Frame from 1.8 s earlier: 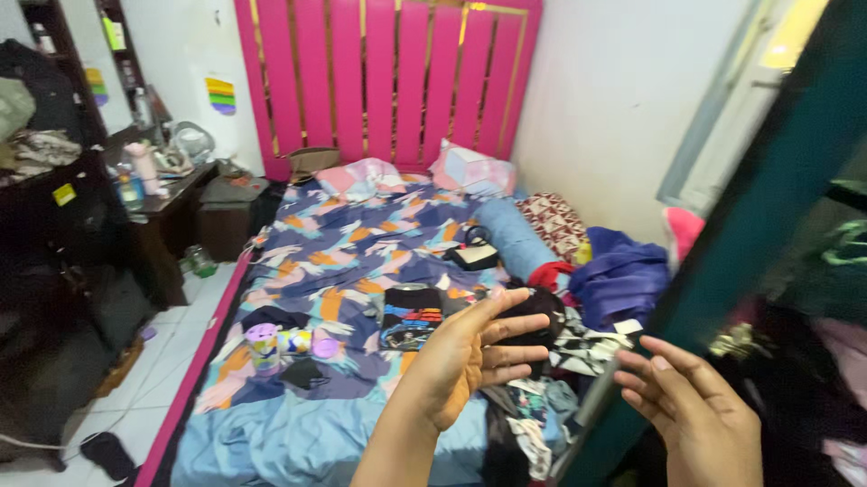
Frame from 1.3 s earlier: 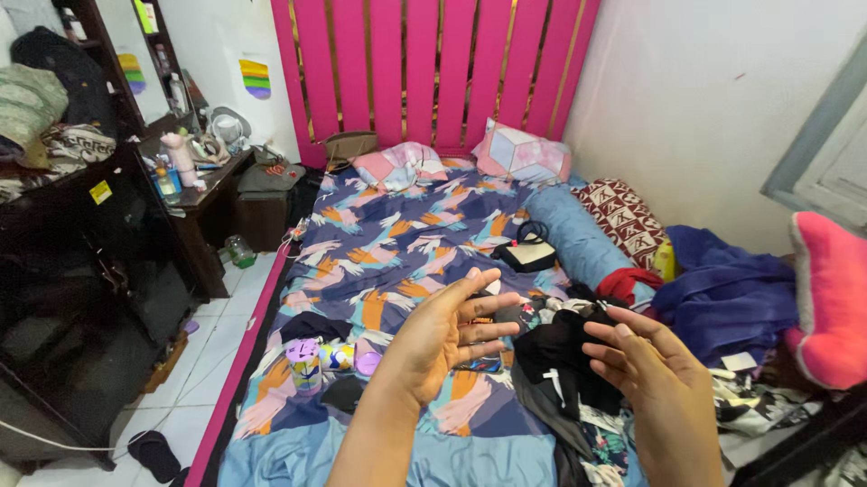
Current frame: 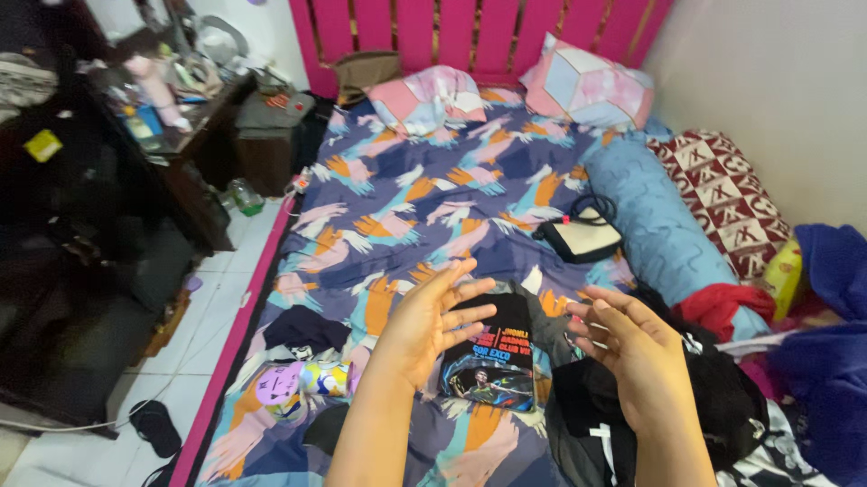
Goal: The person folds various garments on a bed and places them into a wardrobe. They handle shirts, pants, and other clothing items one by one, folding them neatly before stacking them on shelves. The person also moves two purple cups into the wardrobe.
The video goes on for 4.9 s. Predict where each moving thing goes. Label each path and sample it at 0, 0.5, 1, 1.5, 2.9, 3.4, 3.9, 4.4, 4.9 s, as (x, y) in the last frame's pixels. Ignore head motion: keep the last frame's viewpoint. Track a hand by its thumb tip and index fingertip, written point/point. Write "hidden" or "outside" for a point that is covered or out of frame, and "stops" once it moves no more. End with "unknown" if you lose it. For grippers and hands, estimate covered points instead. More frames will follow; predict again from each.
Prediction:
black graphic T-shirt: (492, 352) (492, 352) (492, 352) (482, 351) (503, 339) (540, 371) outside outside hidden
left hand: (452, 267)/(473, 265) (470, 276)/(477, 284) (461, 354)/(457, 361) (447, 386)/(427, 382) (457, 325)/(449, 325) (475, 350)/(468, 349) outside/(418, 482) outside unknown
right hand: (602, 304)/(587, 293) (554, 314)/(545, 312) (523, 378)/(519, 378) (510, 403)/(520, 402) (541, 335)/(536, 317) (599, 377)/(589, 357) outside unknown

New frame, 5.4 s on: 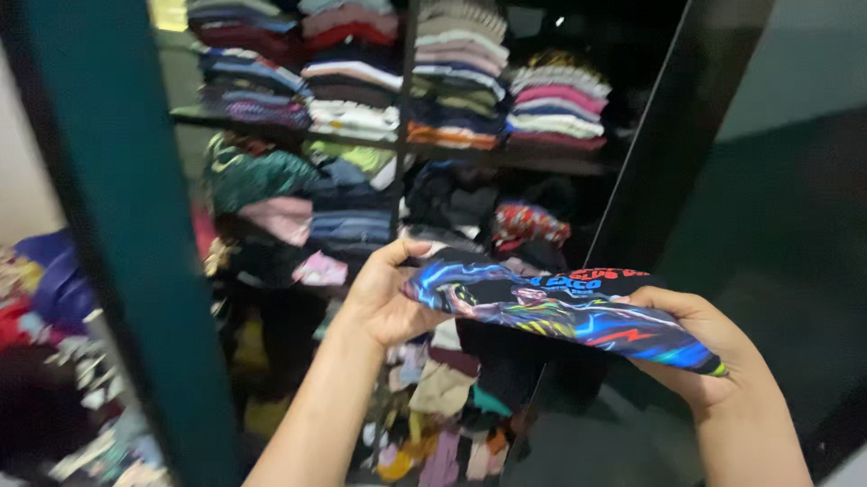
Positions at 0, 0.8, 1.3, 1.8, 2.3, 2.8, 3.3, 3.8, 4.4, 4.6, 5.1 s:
black graphic T-shirt: (555, 308) (592, 113) (640, 61) (618, 52) (618, 78) (601, 90) (592, 77) (589, 64) stops
left hand: (428, 235)/(475, 259) (537, 79)/(540, 80) (600, 15)/(599, 21) (588, 25)/(587, 28) (570, 77)/(567, 77) (593, 63)/(576, 54) (580, 76)/(570, 100) (572, 65)/(568, 78) (552, 66)/(545, 85) (522, 73)/(527, 93) (436, 127)/(456, 142)
right hand: (633, 299)/(619, 309) (650, 102)/(656, 117) (682, 23)/(675, 29) (648, 20)/(645, 17) (638, 77)/(635, 60) (607, 71)/(608, 68) (616, 70)/(615, 81) (648, 93)/(654, 99) (615, 107)/(618, 98) (588, 115)/(584, 110) (508, 165)/(499, 161)

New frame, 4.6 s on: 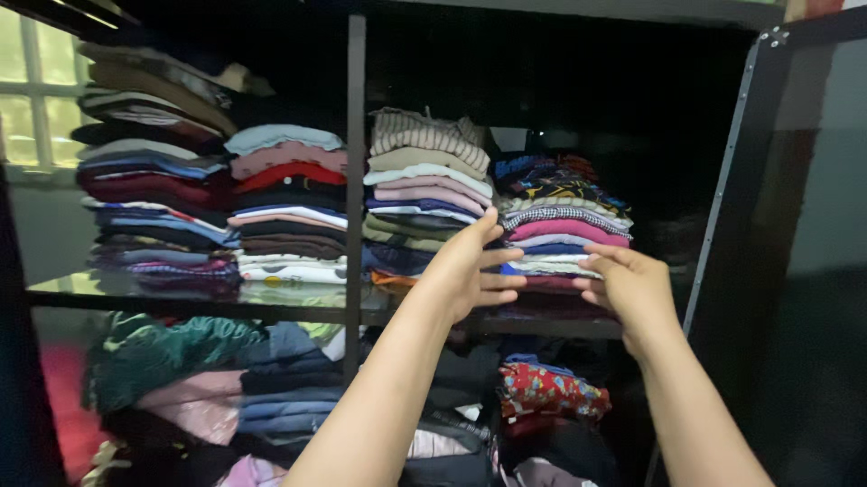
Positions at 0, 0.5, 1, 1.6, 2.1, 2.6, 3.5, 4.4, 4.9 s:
left hand: (491, 212)/(500, 230) (346, 356)/(399, 346) unknown
right hand: (593, 258)/(584, 248) (494, 369)/(476, 353) outside unknown

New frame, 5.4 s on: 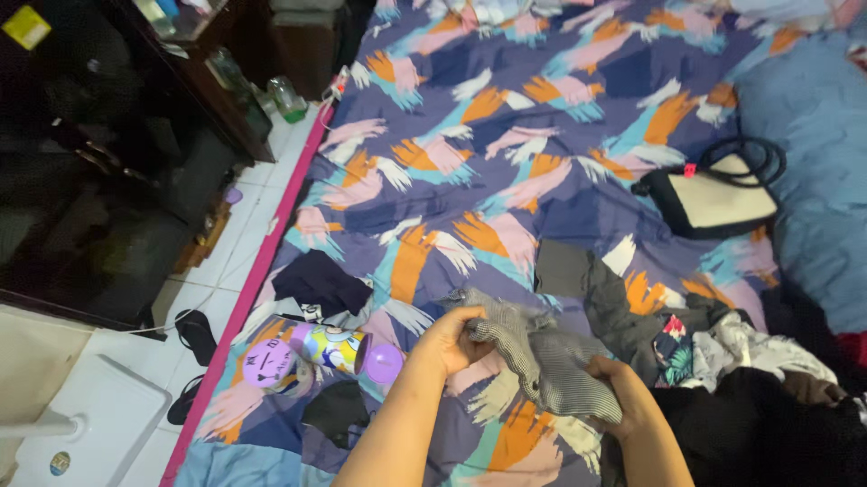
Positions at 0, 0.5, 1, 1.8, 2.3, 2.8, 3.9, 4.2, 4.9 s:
gray checked button shirt: (542, 357) (525, 381) outside hidden hidden hidden hidden hidden hidden
left hand: (484, 312)/(489, 309) (427, 310)/(438, 306) (325, 449)/(356, 441) unknown
right hand: (590, 366)/(578, 369) (605, 382)/(595, 373) outside unknown

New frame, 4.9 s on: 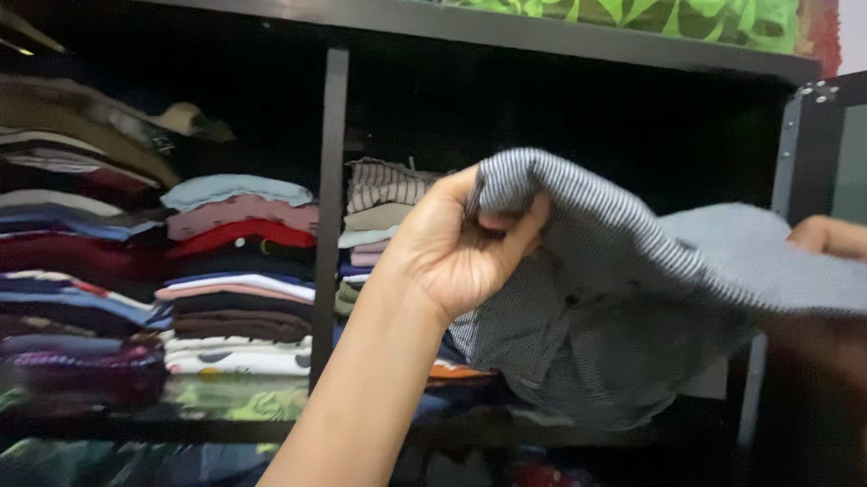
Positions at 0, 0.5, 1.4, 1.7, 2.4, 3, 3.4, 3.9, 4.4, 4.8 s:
gray checked button shirt: (643, 284) (583, 168) (562, 209) (564, 221) (543, 235) (549, 204) (525, 199) (525, 199) hidden hidden
left hand: (504, 163)/(507, 182) (514, 99)/(519, 107) (506, 223)/(498, 222) (523, 194)/(510, 191) (533, 234)/(523, 234) (538, 216)/(533, 222) (483, 229)/(480, 228) (101, 388)/(199, 361) unknown
right hand: (766, 250)/(757, 245) (654, 105)/(645, 106) (604, 208)/(602, 203) (585, 187)/(585, 176) (576, 239)/(575, 241) (575, 206)/(574, 197) (517, 250)/(514, 234) (344, 373)/(334, 347) unknown

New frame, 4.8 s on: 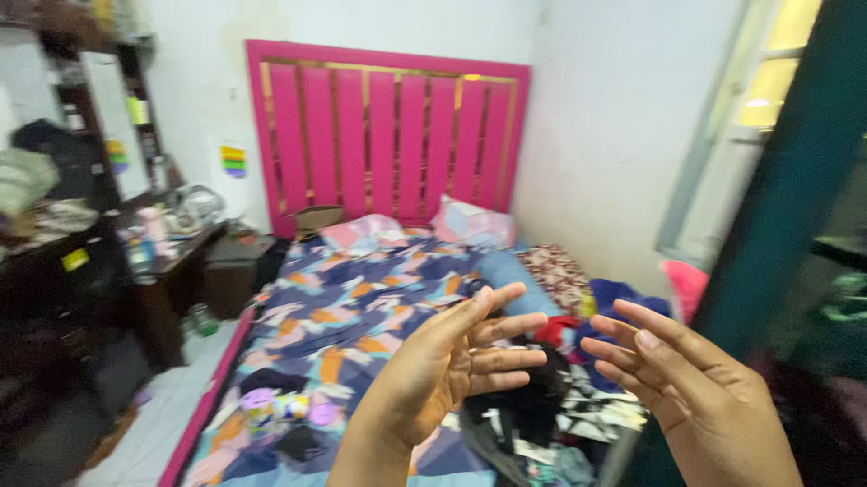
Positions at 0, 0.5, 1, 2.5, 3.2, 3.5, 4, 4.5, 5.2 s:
purple cup with doodled lid: (257, 407) (257, 407) (257, 407) (257, 407) (257, 407) (257, 407) (238, 404) (246, 405) (299, 323)
purple cartoon-print cup: (294, 406) hidden hidden (254, 398) (273, 387) (265, 386) (264, 391) (269, 393) (318, 327)
plain purple slotted lid: (322, 413) (322, 413) (322, 413) (277, 371) (273, 372) (258, 368) (258, 374) (264, 377) (324, 317)
left hand: (479, 291)/(518, 292) (238, 271)/(280, 270) (248, 296)/(261, 300) (282, 390)/(273, 368) (279, 385)/(255, 371) (248, 391)/(218, 383) (245, 396)/(220, 385) (251, 398)/(227, 384) (294, 321)/(278, 298)
right hand: (649, 339)/(619, 310) (383, 305)/(373, 299) (316, 308)/(309, 307) (275, 381)/(285, 370) (267, 386)/(275, 369) (253, 391)/(257, 368) (251, 391)/(256, 373) (255, 397)/(264, 376) (308, 331)/(326, 309)

